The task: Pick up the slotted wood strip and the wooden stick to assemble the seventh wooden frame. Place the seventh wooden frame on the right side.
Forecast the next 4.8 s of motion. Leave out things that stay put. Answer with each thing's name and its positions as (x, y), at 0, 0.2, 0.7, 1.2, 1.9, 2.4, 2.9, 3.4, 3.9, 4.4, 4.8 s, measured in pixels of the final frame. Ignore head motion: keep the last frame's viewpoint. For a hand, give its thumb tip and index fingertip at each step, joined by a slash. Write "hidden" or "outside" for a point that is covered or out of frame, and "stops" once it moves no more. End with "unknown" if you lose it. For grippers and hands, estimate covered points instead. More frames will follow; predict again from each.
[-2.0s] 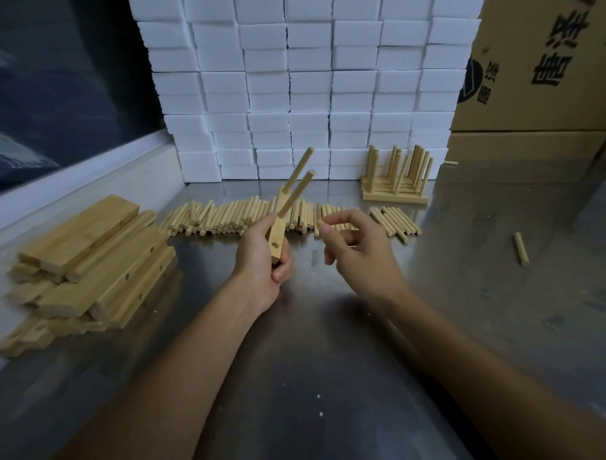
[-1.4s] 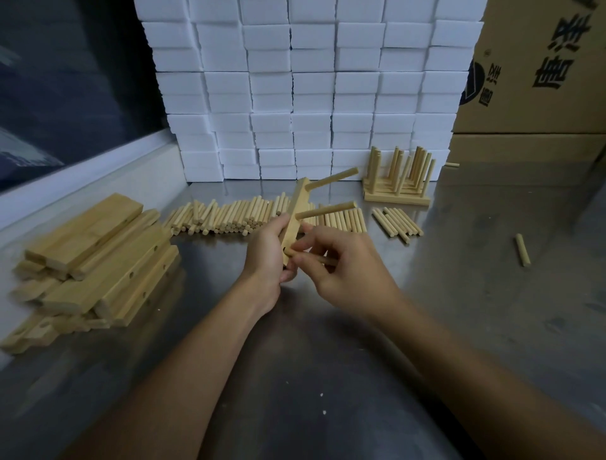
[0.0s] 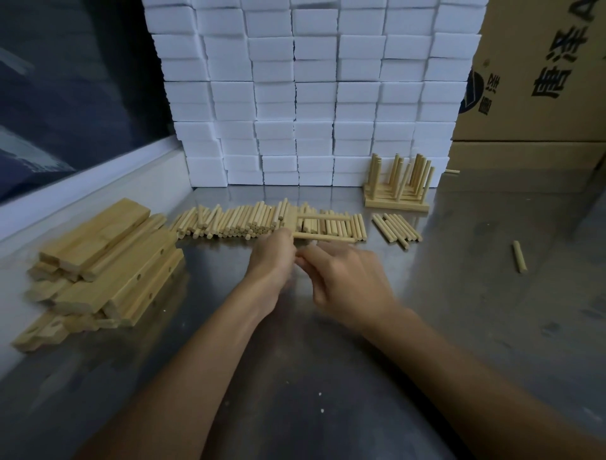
slotted wood strip with two pegs fitted: (292, 230) (302, 234) (312, 224) (299, 228) (325, 232) (338, 195) (335, 195) (333, 189) stops
wooden stick: hidden hidden hidden (340, 249) (375, 215) (367, 185) (362, 167) (357, 165) stops
left hand: (282, 232)/(290, 249) (294, 235)/(301, 255) (300, 224)/(306, 250) (301, 230)/(303, 231) (340, 253)/(335, 239) (305, 237)/(297, 240) (304, 232)/(290, 248) (305, 230)/(291, 247) (306, 231)/(291, 247) (304, 233)/(290, 249) (291, 239)/(285, 252)
right hand: (303, 267)/(305, 266) (313, 278)/(311, 277) (314, 263)/(313, 283) (336, 240)/(330, 233) (333, 240)/(325, 231) (342, 199)/(336, 191) (340, 197)/(338, 191) (334, 196)/(333, 187) (332, 194)/(334, 187) (330, 178)/(335, 184) (339, 207)/(339, 219)

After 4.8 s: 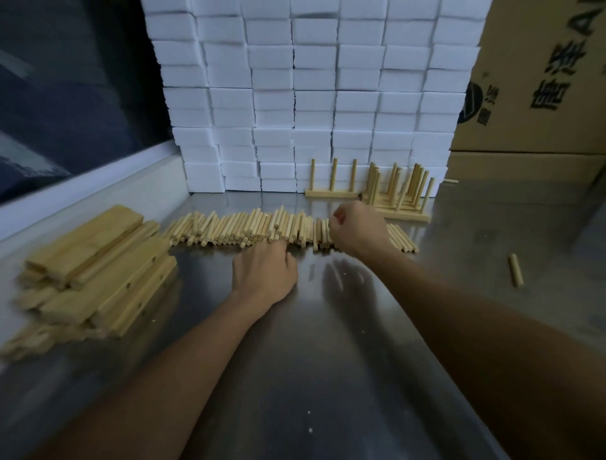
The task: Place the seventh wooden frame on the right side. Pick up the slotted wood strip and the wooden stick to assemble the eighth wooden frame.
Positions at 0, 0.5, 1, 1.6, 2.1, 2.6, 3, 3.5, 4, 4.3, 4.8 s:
slotted wood strip with three holes: hidden hidden hidden hidden (261, 258) (277, 252) (272, 255) (270, 257) (275, 259) (275, 261) (259, 245)
wooden stick: hidden hidden hidden hidden hidden hidden hidden hidden (375, 234) (375, 236) (291, 226)
left hand: (286, 248)/(280, 261) (229, 253)/(216, 249) (192, 251)/(196, 240) (179, 237)/(186, 218) (232, 213)/(228, 206) (269, 228)/(273, 229) (273, 235)/(287, 239) (274, 237)/(289, 238) (282, 239)/(290, 241) (283, 244)/(289, 239) (275, 222)/(284, 223)
right hand: (335, 216)/(335, 228) (327, 254)/(324, 259) (325, 256)/(322, 258) (326, 256)/(323, 259) (308, 234)/(312, 261) (277, 253)/(277, 238) (295, 237)/(294, 257) (363, 249)/(367, 256) (358, 259)/(363, 247) (356, 258)/(360, 258) (291, 229)/(293, 226)

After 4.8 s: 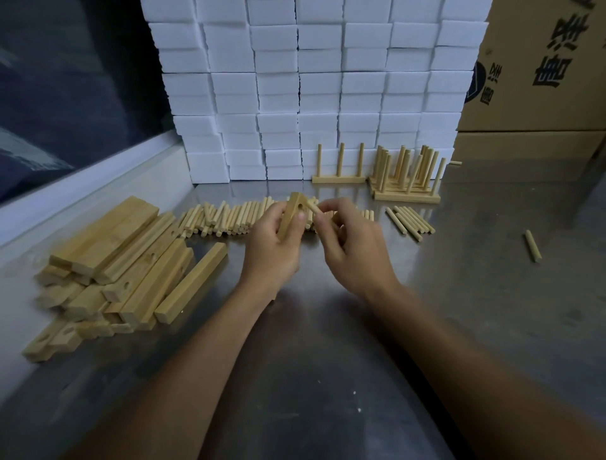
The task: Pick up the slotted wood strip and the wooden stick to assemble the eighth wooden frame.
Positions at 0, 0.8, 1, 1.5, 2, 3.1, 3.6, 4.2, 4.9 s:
slotted wood strip with three holes: (284, 232) (295, 234) (299, 235) (300, 234) (305, 235) (312, 237) (300, 260) (291, 256) (290, 257)
wooden stick: (317, 212) (317, 219) (320, 220) (319, 221) (327, 224) hidden (346, 216) (317, 205) (318, 206)
left hand: (299, 208)/(310, 208) (309, 226)/(307, 236) (313, 229)/(310, 239) (313, 229)/(314, 235) (315, 234)/(313, 232) (319, 238)/(317, 241) (303, 232)/(318, 232) (286, 234)/(301, 237) (287, 233)/(302, 238)
right hand: (317, 214)/(317, 211) (321, 224)/(324, 229) (326, 223)/(327, 236) (327, 226)/(325, 228) (326, 224)/(320, 233) (328, 225)/(325, 247) (325, 216)/(342, 206) (373, 232)/(395, 243) (388, 244)/(395, 243)

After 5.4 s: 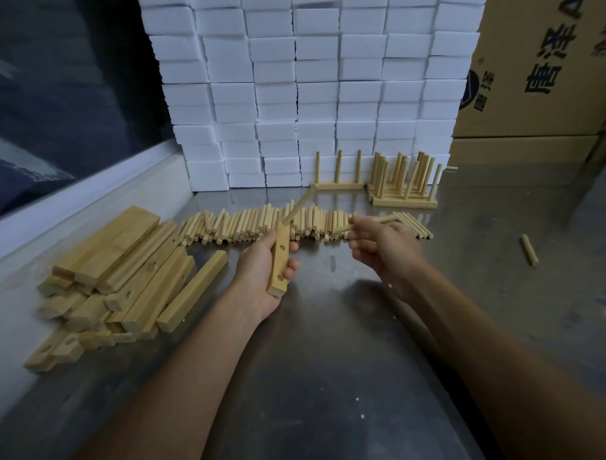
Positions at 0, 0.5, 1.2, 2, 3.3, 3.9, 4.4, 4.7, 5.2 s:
slotted wood strip with three holes: (280, 256) (282, 259) (290, 261) (298, 262) (298, 263) (289, 258) (283, 256) (282, 254) (279, 247)
wooden stick: (300, 204) (305, 206) (315, 206) hidden hidden (317, 216) (301, 202) (301, 199) (281, 188)
wooden stick: (365, 223) (323, 233) (314, 247) (303, 251) hidden (318, 233) (296, 220) (296, 217) (277, 210)
wooden stick: (404, 235) (404, 235) (404, 235) (404, 235) (404, 235) (391, 240) (385, 242) (387, 236) (391, 223)
left hand: (276, 230)/(293, 236) (286, 231)/(296, 238) (295, 232)/(306, 240) (297, 238)/(309, 246) (299, 238)/(311, 242) (289, 242)/(302, 237) (282, 244)/(296, 239) (283, 245)/(295, 240) (278, 240)/(292, 236)
right hand: (354, 218)/(346, 226) (331, 245)/(312, 231) (297, 243)/(296, 239) (302, 258)/(304, 247) (309, 239)/(318, 244) (370, 230)/(379, 219) (389, 246)/(394, 253) (385, 249)/(390, 246) (382, 215)/(378, 212)

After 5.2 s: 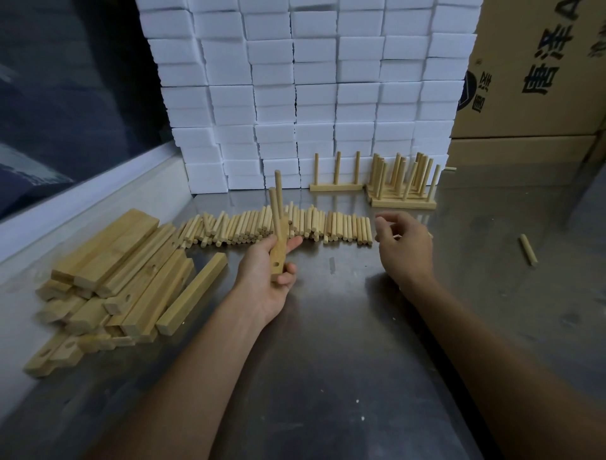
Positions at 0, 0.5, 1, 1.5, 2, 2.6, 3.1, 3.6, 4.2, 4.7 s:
slotted wood strip with three holes: (278, 249) (278, 250) (277, 247) (287, 233) (286, 230) (287, 231) (288, 227) (281, 237) stops
wooden stick: (279, 190) (284, 187) (287, 187) (310, 195) (306, 194) (315, 200) (319, 199) (310, 201) (312, 207) (303, 199)
wooden stick: (276, 212) (280, 212) (284, 210) (312, 219) (308, 214) (323, 221) (329, 218) (303, 228) (311, 231) (309, 224)
wooden stick: (390, 225) (358, 225) (299, 264) hidden hidden hidden hidden (291, 261) (301, 265) (310, 259)
left hand: (277, 242)/(291, 238) (277, 237)/(291, 238) (274, 237)/(290, 241) (288, 243)/(295, 234) (285, 248)/(298, 237) (292, 246)/(288, 234) (287, 246)/(286, 233) (278, 235)/(273, 220) (280, 240)/(291, 241) (281, 235)/(293, 229)
right hand: (380, 216)/(377, 213) (347, 218)/(344, 220) (285, 263)/(284, 265) (296, 271)/(293, 266) (293, 266)/(291, 261) (293, 266)/(297, 258) (285, 251)/(299, 250) (290, 258)/(300, 271) (308, 263)/(315, 278) (315, 248)/(315, 258)

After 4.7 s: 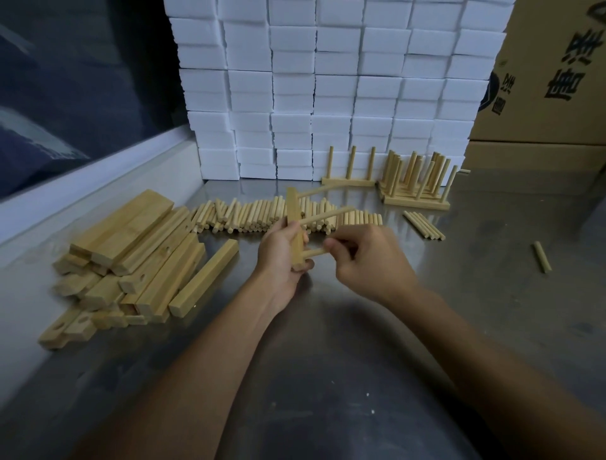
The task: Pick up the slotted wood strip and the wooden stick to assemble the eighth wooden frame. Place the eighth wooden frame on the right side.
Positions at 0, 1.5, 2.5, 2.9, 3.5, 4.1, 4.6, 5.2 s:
slotted wood strip with three holes: (295, 228) (349, 192) (347, 189) (348, 184) stops
wooden stick: (319, 191) (330, 170) (328, 167) (331, 162) stops
wooden stick: (324, 216) (354, 170) (350, 166) (352, 163) stops
wooden stick: (324, 250) (378, 165) stops
left hand: (295, 225)/(307, 220) (304, 241)/(304, 243) (305, 242)/(304, 242) (306, 240)/(304, 241) (306, 240)/(305, 239) (303, 245)/(302, 245) (260, 242)/(248, 236) (245, 252)/(241, 239)
right hand: (329, 240)/(328, 250) (364, 191)/(355, 189) (354, 195)/(351, 191) (353, 196)/(354, 193) (346, 174)/(353, 188) (361, 201)/(363, 196) (383, 218)/(377, 214) (378, 225)/(371, 223)

